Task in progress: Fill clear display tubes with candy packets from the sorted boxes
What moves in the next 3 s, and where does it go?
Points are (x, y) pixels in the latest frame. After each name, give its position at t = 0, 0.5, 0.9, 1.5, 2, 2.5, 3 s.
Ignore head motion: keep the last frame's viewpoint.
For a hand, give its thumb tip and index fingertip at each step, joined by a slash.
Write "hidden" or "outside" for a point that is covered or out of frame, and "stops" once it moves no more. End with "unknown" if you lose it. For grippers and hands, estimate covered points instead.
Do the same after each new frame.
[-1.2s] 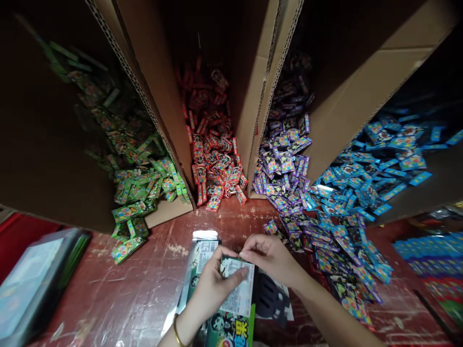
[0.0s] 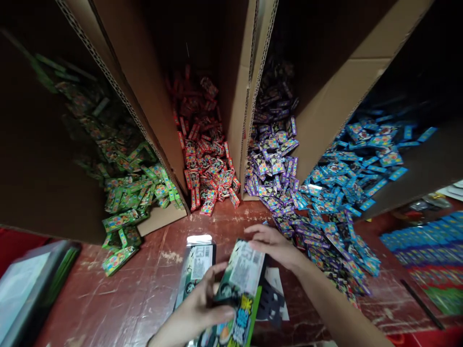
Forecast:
clear sleeve with green printed card: (236, 297) (230, 288) (244, 307) (243, 307) (243, 309) (245, 313) (240, 317)
left hand: (228, 311)/(230, 269) (228, 275)/(220, 256) (234, 300)/(225, 263) (232, 264)/(233, 260) (237, 263)/(238, 261) (240, 260)/(240, 263) (238, 265)/(237, 269)
right hand: (251, 244)/(248, 233) (249, 284)/(251, 253) (248, 255)/(248, 262) (249, 266)/(250, 259) (246, 265)/(246, 266) (255, 262)/(252, 261) (272, 263)/(268, 253)

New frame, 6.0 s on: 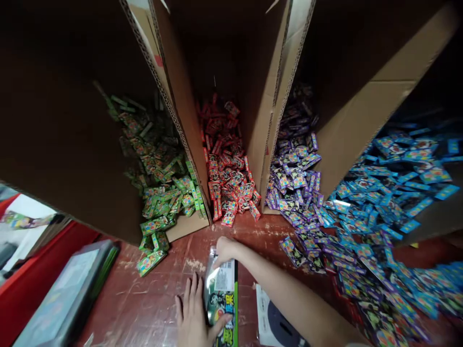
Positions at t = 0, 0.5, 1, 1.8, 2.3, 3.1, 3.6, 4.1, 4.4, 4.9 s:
clear sleeve with green printed card: (224, 294) (226, 288) (256, 306) (252, 262) (257, 272) (265, 289) (260, 293) (244, 291) (237, 289) (250, 299)
blue candy packet: hidden hidden hidden hidden (332, 212) (280, 237) (273, 260) hidden hidden hidden
purple candy packet: hidden hidden hidden (296, 244) (296, 244) (296, 244) (296, 244) (287, 247) (291, 252) (261, 249)
left hand: (221, 306)/(202, 278) (220, 281)/(223, 274) (250, 292)/(249, 292) (249, 245)/(247, 247) unknown
right hand: (216, 272)/(218, 261) (224, 264)/(225, 255) (264, 269)/(263, 271) unknown

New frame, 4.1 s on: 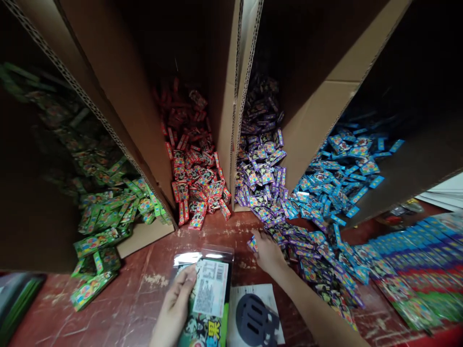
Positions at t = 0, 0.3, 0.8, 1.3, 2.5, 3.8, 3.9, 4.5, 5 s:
clear sleeve with green printed card: (207, 308) (199, 307) (212, 318) (199, 303) (188, 326) (194, 327) (196, 328) (200, 333) (199, 332)
purple candy packet: (256, 247) (258, 253) (224, 259) hidden hidden hidden hidden hidden hidden
left hand: (200, 273)/(203, 279) (199, 272)/(200, 281) (213, 280)/(220, 282) (195, 270)/(203, 272) (182, 287)/(192, 286) (187, 291)/(195, 285) (189, 291)/(196, 285) (192, 295)/(200, 289) (191, 295)/(198, 287)
right hand: (257, 255)/(251, 233) (255, 246)/(259, 240) (229, 257)/(223, 245) (222, 217)/(228, 215) (180, 257)/(175, 246) (200, 264)/(199, 254) (200, 265)/(199, 255) (200, 261)/(198, 255) (200, 253)/(201, 246)

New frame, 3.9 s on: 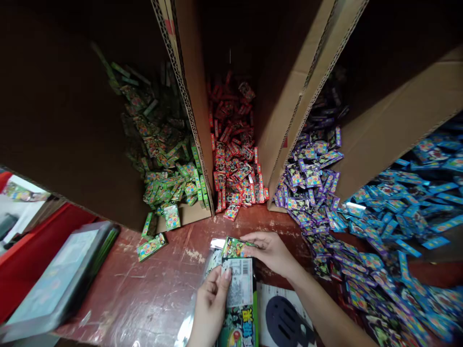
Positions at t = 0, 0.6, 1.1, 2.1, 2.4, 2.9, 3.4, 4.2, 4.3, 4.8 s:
clear sleeve with green printed card: (238, 307) (242, 313) (240, 311) (233, 323) (238, 337) (241, 340) (239, 335) (241, 340) (241, 343) (239, 330)
green candy packet: (237, 249) (241, 254) (240, 247) (232, 267) (241, 285) (244, 288) (238, 281) (241, 283) (243, 289) hidden
left hand: (233, 272)/(237, 268) (235, 277)/(240, 273) (234, 276)/(238, 271) (223, 284)/(224, 271) (225, 299)/(224, 280) (230, 294)/(231, 288) (238, 300)/(224, 276) (242, 301)/(234, 286) (242, 303)/(236, 289) (233, 282)/(226, 272)
right hand: (242, 251)/(240, 242) (243, 248)/(240, 241) (244, 240)/(243, 234) (237, 276)/(232, 264) (250, 291)/(243, 280) (251, 296)/(246, 288) (251, 283)/(250, 280) (251, 288)/(245, 286) (255, 291)/(247, 287) (250, 280)/(247, 275)

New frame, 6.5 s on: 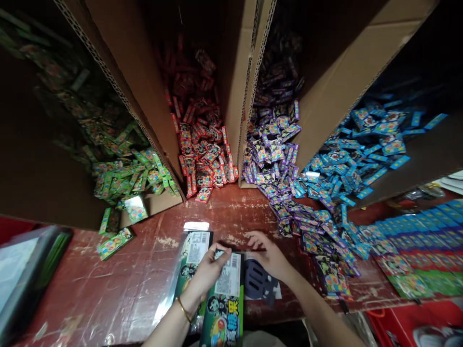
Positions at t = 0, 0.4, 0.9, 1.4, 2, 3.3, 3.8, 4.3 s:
clear sleeve with green printed card: (224, 297) (222, 299) (224, 306) (233, 277) (247, 292) hidden hidden (266, 289)
left hand: (231, 249)/(228, 255) (232, 251)/(227, 254) (238, 264)/(231, 256) (217, 298)/(218, 273) (242, 276)/(220, 239) unknown
right hand: (255, 251)/(251, 238) (257, 245)/(259, 227) (232, 254)/(233, 229) (250, 247)/(252, 220) (255, 267)/(269, 234) unknown

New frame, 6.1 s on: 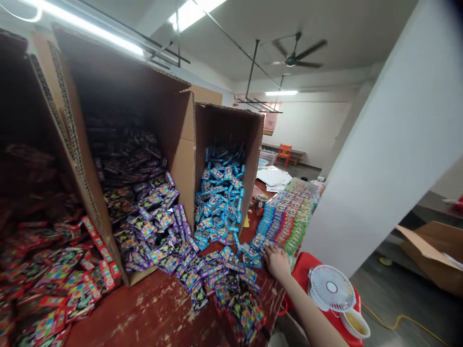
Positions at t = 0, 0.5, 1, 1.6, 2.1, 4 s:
right hand: (269, 251)/(263, 246) (250, 262)/(249, 253) outside outside outside (202, 232)/(206, 227)

